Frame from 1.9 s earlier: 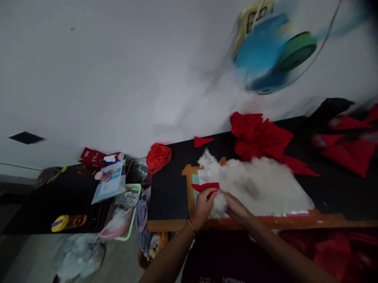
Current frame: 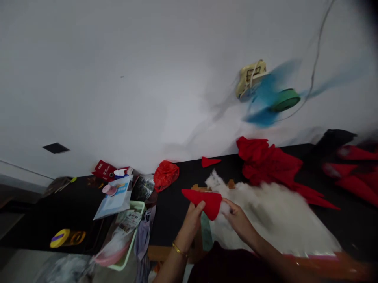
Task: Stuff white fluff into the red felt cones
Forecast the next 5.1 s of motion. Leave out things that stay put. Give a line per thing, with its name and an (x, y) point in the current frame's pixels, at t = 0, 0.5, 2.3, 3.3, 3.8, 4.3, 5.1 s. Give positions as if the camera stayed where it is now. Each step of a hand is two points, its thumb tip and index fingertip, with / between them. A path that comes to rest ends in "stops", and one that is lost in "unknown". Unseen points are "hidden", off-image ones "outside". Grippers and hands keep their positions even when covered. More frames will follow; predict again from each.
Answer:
red felt cone: (204, 201) (206, 202) (210, 208) (222, 209) (215, 204) (220, 211) (211, 203)
wad of white fluff: (223, 209) (220, 207) hidden hidden (226, 228) (237, 237) (228, 214)
left hand: (204, 200)/(202, 191) (208, 197)/(201, 191) (212, 201)/(207, 197) (224, 203)/(214, 195) (215, 192)/(208, 187) (216, 195)/(213, 188) (197, 188)/(204, 190)
right hand: (221, 212)/(212, 201) (210, 206)/(206, 202) (217, 223)/(210, 211) (224, 226)/(216, 214) (227, 222)/(221, 221) (230, 227)/(228, 220) (227, 215)/(227, 203)

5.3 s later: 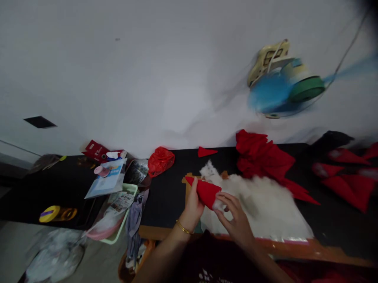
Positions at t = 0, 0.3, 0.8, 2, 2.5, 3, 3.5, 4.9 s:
red felt cone: (206, 192) (210, 193) (211, 197) (212, 201) (209, 208) (202, 199) (206, 199) (199, 192)
wad of white fluff: (220, 204) hidden hidden hidden hidden (209, 216) hidden (210, 200)
left hand: (198, 177)/(204, 180) (213, 184)/(214, 183) (210, 187)/(212, 188) (225, 205)/(223, 198) (217, 199)/(208, 188) (202, 187)/(201, 184) (209, 191)/(209, 188) (206, 188)/(205, 185)
right hand: (218, 208)/(215, 197) (219, 208)/(211, 202) (219, 211)/(213, 207) (217, 222)/(213, 218) (213, 225)/(208, 226) (212, 218)/(204, 210) (213, 215)/(206, 214) (222, 192)/(218, 190)

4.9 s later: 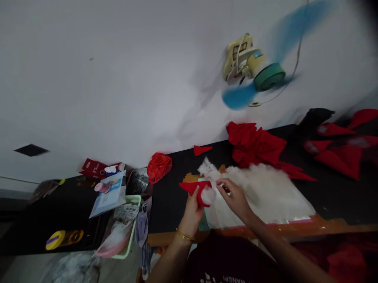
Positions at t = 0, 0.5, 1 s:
left hand: (203, 185)/(202, 182) (206, 189)/(205, 186) (204, 190)/(205, 189)
right hand: (218, 186)/(214, 184) (214, 200)/(207, 190) (213, 204)/(210, 201)

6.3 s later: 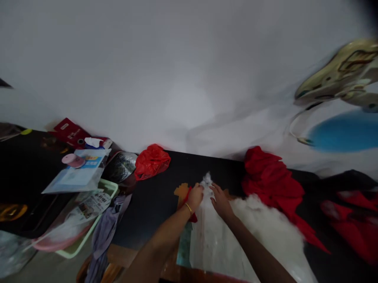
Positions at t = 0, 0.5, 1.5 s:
loose tuft of white fluff: (207, 185) (216, 191) (211, 195)
left hand: (201, 195)/(206, 188) (189, 201)/(191, 204) (208, 257)/(205, 233)
right hand: (213, 199)/(207, 187) (214, 203)/(209, 194) (206, 260)/(201, 255)

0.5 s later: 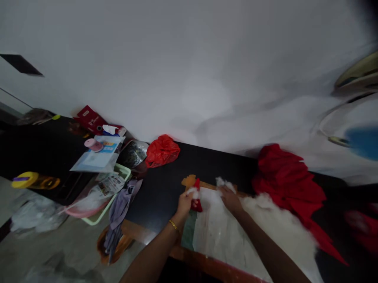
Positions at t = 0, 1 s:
left hand: (195, 192)/(198, 195) (210, 244)/(210, 223)
right hand: (221, 197)/(216, 187) (209, 247)/(204, 242)

